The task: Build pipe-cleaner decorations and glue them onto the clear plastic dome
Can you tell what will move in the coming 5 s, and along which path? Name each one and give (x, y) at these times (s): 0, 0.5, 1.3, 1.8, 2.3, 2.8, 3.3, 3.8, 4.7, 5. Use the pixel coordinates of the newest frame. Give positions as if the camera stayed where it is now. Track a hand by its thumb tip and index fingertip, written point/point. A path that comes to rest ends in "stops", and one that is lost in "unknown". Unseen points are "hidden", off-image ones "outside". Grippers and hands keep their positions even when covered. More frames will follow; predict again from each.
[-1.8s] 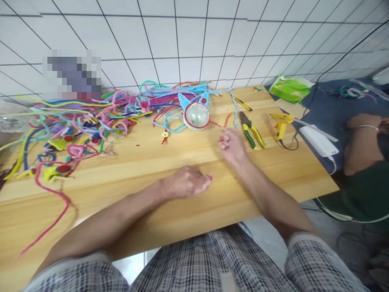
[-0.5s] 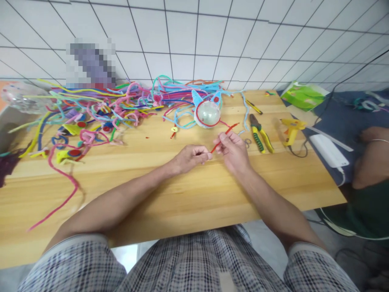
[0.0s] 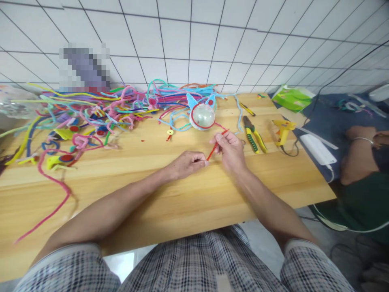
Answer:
short red pipe cleaner: (216, 144) (218, 144) (212, 149) (206, 149) (207, 149) (203, 150) (202, 149) (207, 149) (208, 147) (209, 147)
left hand: (211, 164)/(199, 168) (210, 161)/(200, 166) (204, 147)/(198, 157) (198, 152)/(198, 153) (194, 150)/(195, 154) (201, 154)/(197, 156) (200, 152)/(196, 153) (202, 145)/(196, 147) (201, 152)/(197, 154) (203, 152)/(198, 153)
right hand: (214, 131)/(215, 137) (228, 123)/(224, 127) (207, 145)/(207, 150) (207, 147)/(205, 150) (205, 148)/(203, 151) (206, 146)/(204, 151) (206, 146)/(203, 150) (205, 148)/(202, 148) (203, 147)/(201, 153) (203, 148)/(201, 153)

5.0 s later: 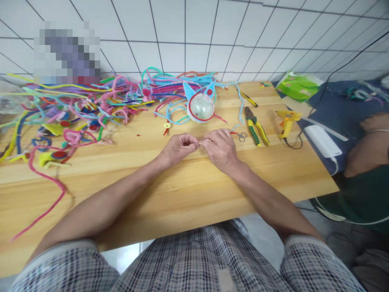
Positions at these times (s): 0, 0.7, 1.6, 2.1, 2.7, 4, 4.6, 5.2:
short red pipe cleaner: (208, 140) (207, 138) (200, 139) (206, 151) (199, 142) (199, 147) (198, 148) (208, 155)
left hand: (202, 147)/(196, 147) (202, 137)/(197, 140) (202, 138)/(193, 139) (203, 142)/(196, 140) (199, 143)/(193, 145) (202, 150)/(194, 151) (197, 149)/(194, 149) (204, 138)/(197, 141)
right hand: (202, 141)/(199, 147) (207, 137)/(202, 139) (201, 141)/(199, 141) (199, 140)/(202, 142) (201, 144)/(203, 146) (199, 148)/(202, 150) (202, 149)/(202, 151) (197, 143)/(202, 146)

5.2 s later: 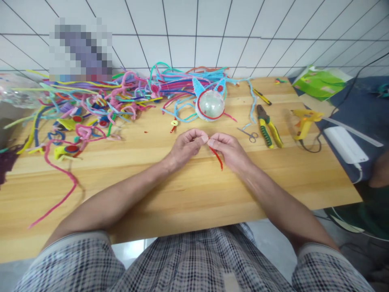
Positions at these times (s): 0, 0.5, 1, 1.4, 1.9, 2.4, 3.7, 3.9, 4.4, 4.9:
left hand: (213, 138)/(205, 140) (210, 144)/(205, 144) (212, 138)/(208, 138) (214, 143)/(206, 144) (213, 143)/(207, 141) (213, 137)/(208, 142) (214, 144)/(206, 144) (214, 138)/(206, 143) (215, 145)/(207, 144) (214, 146)/(207, 143)

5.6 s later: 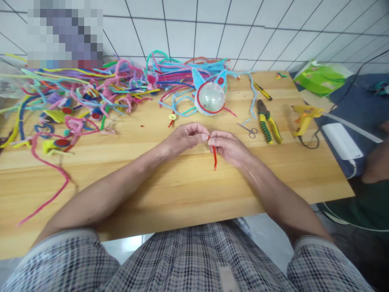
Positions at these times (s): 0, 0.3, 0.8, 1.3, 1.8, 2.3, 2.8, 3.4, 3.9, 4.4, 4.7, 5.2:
short red pipe cleaner: (215, 152) (206, 149) (211, 152) (214, 150) (204, 149) (208, 152) (205, 146) (213, 150) (208, 144) (208, 142) (211, 141) (209, 136)
left hand: (214, 138)/(207, 137) (214, 133)/(206, 139) (215, 139)/(207, 139) (215, 136)/(207, 137) (214, 131)/(206, 138) (211, 139)/(205, 140) (210, 129)/(204, 139) (213, 140)/(206, 140) (212, 133)/(205, 136) (212, 131)/(203, 134) (214, 133)/(206, 135) (214, 136)/(204, 137)

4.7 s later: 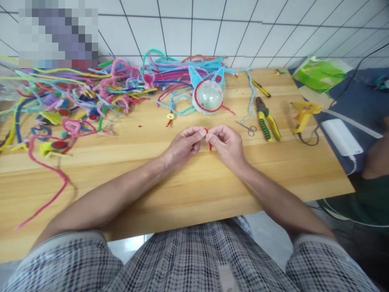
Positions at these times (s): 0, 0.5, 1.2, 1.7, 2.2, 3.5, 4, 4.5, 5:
short red pipe cleaner: (209, 140) (207, 134) (206, 131) (208, 142) (205, 136) stops

